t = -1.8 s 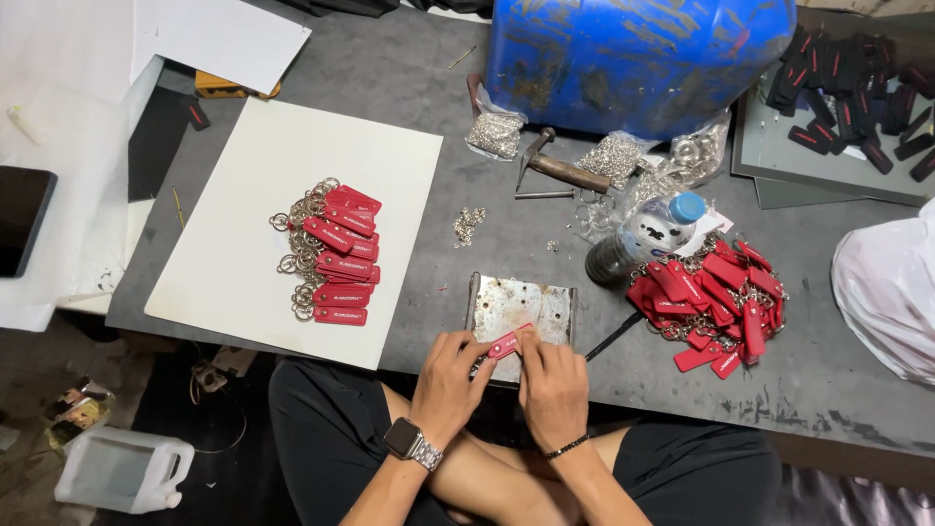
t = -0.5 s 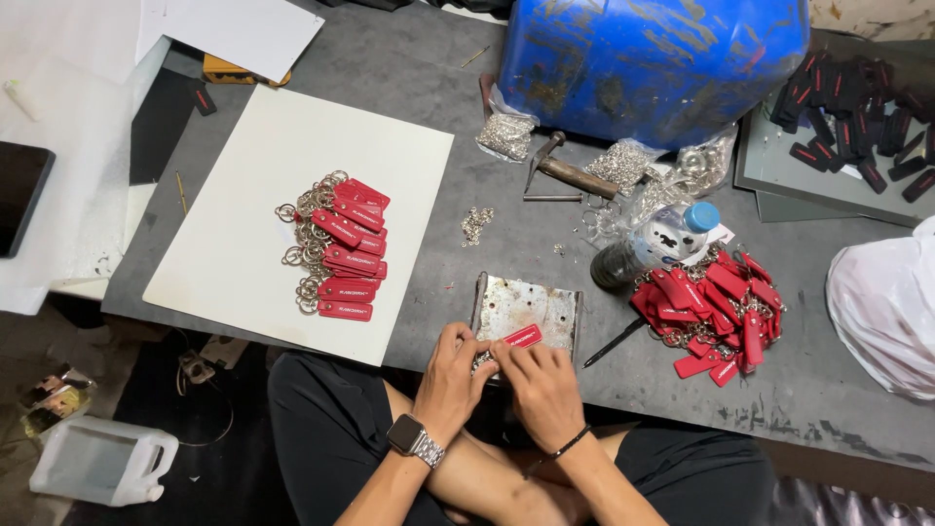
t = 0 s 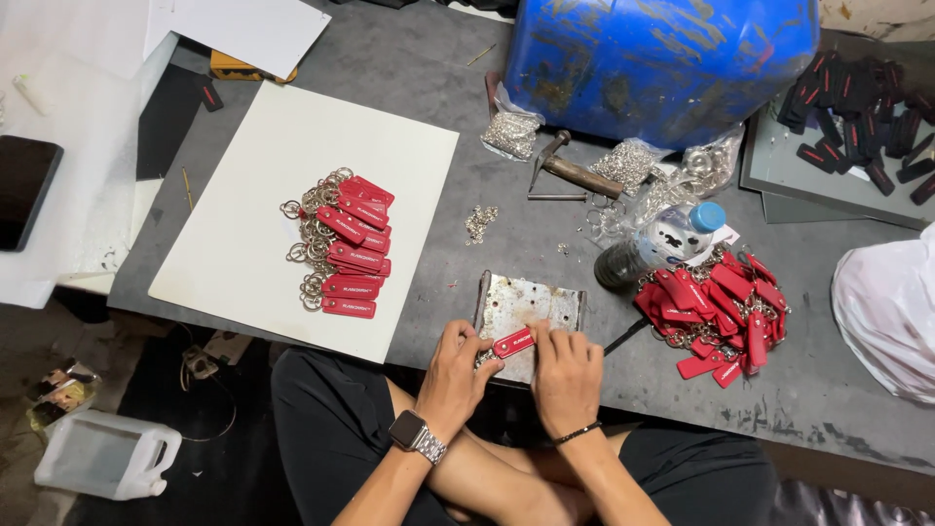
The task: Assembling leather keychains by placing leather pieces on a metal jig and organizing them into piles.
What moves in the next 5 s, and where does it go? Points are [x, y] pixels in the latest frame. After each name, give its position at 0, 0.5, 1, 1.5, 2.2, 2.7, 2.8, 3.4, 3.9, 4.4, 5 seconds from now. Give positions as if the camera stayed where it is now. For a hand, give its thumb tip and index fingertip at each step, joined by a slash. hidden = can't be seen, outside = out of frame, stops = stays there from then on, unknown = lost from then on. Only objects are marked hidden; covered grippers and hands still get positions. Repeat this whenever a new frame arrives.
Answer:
red leather keychain: [510, 345] [506, 343] [517, 341] [522, 349] [450, 365] [424, 353] [419, 350] [375, 281] stops
red leather keychain: [342, 224] [342, 224] [342, 224] [342, 224] [342, 224] [342, 224] [342, 224] [342, 224] [357, 229] [461, 327] [482, 343]
small tan rubbing pad: hidden hidden [548, 327] [591, 345] [489, 351] [465, 340] [459, 336] [441, 264] [444, 281] [514, 319] [533, 332]
left hand: [495, 362]/[485, 349] [496, 361]/[485, 348] [498, 361]/[490, 345] [502, 361]/[501, 356] [429, 353]/[426, 337] [404, 349]/[392, 321] [397, 347]/[383, 318] [336, 244]/[327, 207] [364, 244]/[357, 222] [462, 340]/[463, 318] [473, 361]/[476, 332]
right hand: [539, 349]/[543, 316] [519, 355]/[514, 322] [551, 341]/[555, 313] [600, 368]/[597, 349] [503, 369]/[495, 350] [478, 355]/[468, 335] [473, 350]/[463, 336] [447, 283]/[443, 268] [452, 298]/[447, 283] [525, 333]/[512, 315] [542, 347]/[530, 326]

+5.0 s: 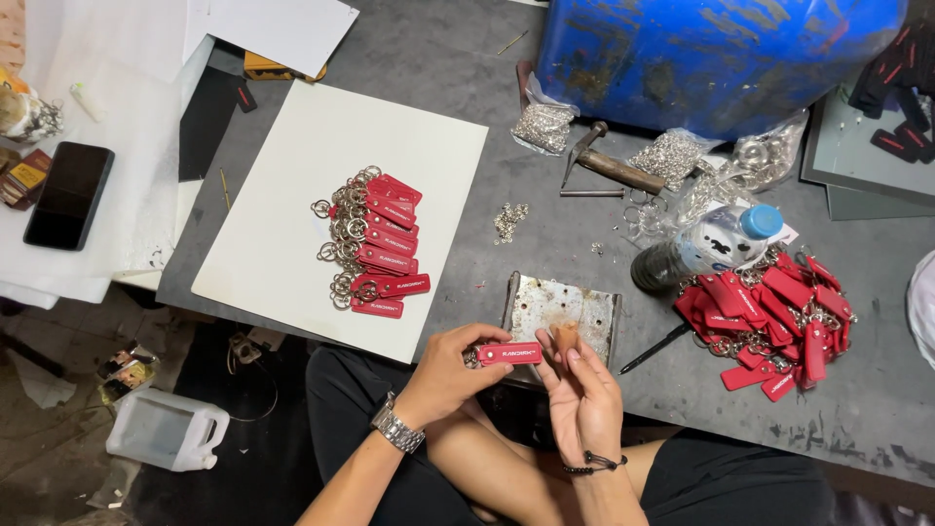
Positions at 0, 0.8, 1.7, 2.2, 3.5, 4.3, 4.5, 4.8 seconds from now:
red leather keychain: [508, 354] [495, 340] [388, 257] stops
small tan rubbing pad: [565, 339] [564, 338] [540, 338] [529, 377] [603, 404] [666, 350] [711, 336] [791, 323]
plastic bottle with blue cap: [706, 247] [706, 247] [706, 247] [706, 247] [706, 247] [706, 247] [705, 245] [697, 281]
left hand: [499, 370]/[504, 339] [480, 350]/[497, 355] [378, 263]/[376, 236] [531, 392]/[529, 368] [596, 406]/[606, 393] [676, 298]/[655, 202] [705, 283]/[693, 207] [656, 321]/[716, 241]
right hand: [574, 356]/[562, 333] [572, 356]/[562, 337] [551, 355]/[539, 339] [543, 398]/[539, 376] [605, 414]/[576, 393] [684, 367]/[665, 350] [726, 358]/[713, 343] [795, 346]/[784, 313]

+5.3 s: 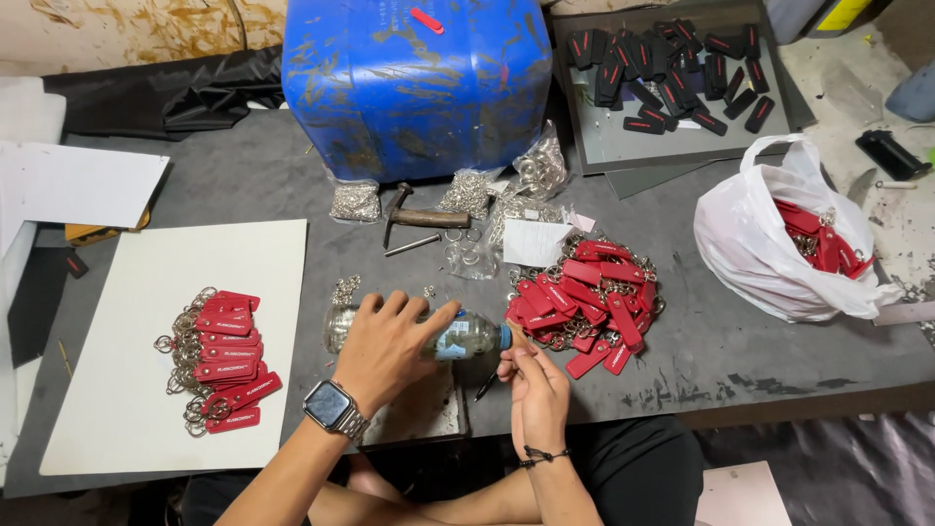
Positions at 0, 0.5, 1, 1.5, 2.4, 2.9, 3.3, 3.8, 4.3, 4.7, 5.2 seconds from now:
red leather keychain: hidden hidden hidden hidden [454, 373] [413, 384] [432, 375] [431, 392] [429, 396] [424, 394] [419, 392]
small tan rubbing pad: [517, 338] [519, 339] [524, 350] [560, 370] [585, 384] [498, 401] [498, 403] [453, 379] [443, 376] [438, 376] hidden
plastic bottle with blue cap: [435, 333] [440, 337] [448, 268] [485, 262] stops
left hand: [431, 363]/[453, 298] [429, 363]/[453, 301] [469, 298]/[442, 233] [481, 315]/[451, 284] [428, 381]/[431, 376] [397, 373]/[414, 342] [419, 388]/[397, 371] [418, 408]/[407, 397] [414, 415]/[408, 396] [411, 416]/[402, 400] [408, 415]/[396, 401]
right hand: [521, 355]/[510, 348] [524, 355]/[521, 350] [535, 367]/[534, 364] [569, 387]/[564, 382] [592, 402]/[588, 396] [508, 417]/[496, 395] [507, 419]/[496, 396] [461, 395]/[447, 373] [452, 403]/[442, 372] [444, 404]/[434, 374] [428, 408]/[415, 388]

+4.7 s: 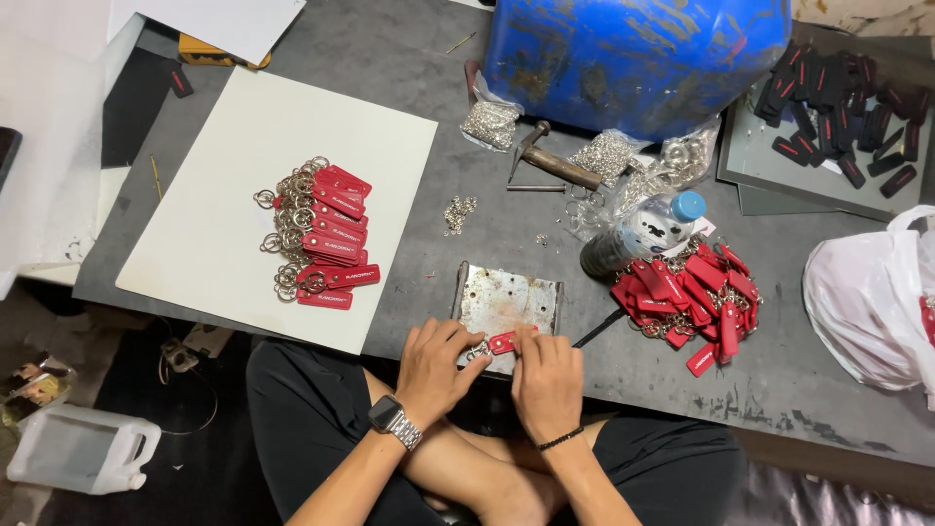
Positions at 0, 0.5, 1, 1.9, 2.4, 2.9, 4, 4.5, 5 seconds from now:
small tan rubbing pad: [523, 329] hidden hidden [526, 326] hidden hidden [515, 327] [527, 322] [554, 335]
left hand: [485, 358]/[479, 340] [483, 357]/[474, 339] [483, 356]/[475, 339] [486, 357]/[477, 341] [486, 357]/[475, 341] [484, 354]/[475, 337] [485, 357]/[477, 339] [484, 358]/[477, 339] [486, 334]/[475, 329]
right hand: [520, 357]/[522, 326] [508, 356]/[504, 333] [498, 375]/[496, 339] [524, 340]/[534, 316] [508, 352]/[500, 319] [510, 360]/[495, 328] [519, 339]/[521, 315] [532, 336]/[540, 311] [564, 349]/[555, 329]

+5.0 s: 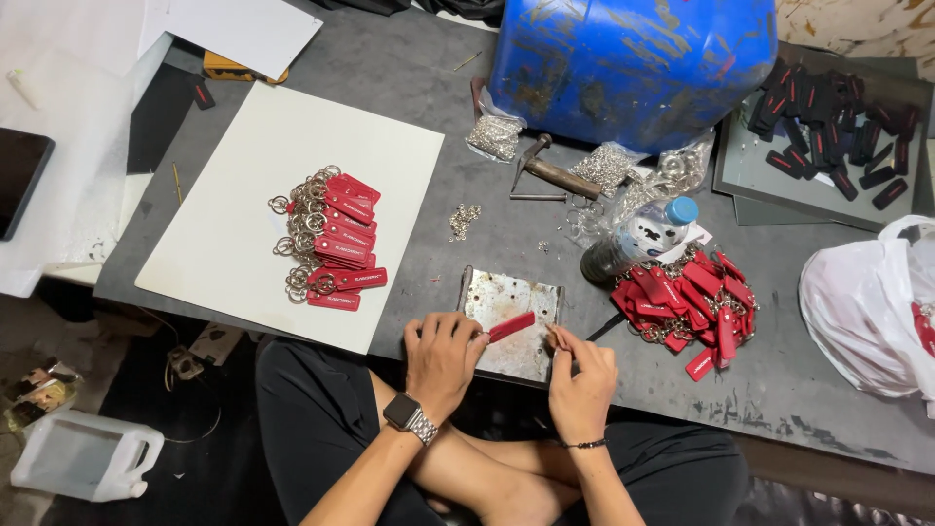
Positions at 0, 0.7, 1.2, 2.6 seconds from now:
small tan rubbing pad: [554, 338] [518, 308] [528, 304] [503, 332]
right hand: [563, 351]/[555, 332] [516, 317]/[518, 306] [531, 319]/[526, 300] [511, 350]/[508, 318]

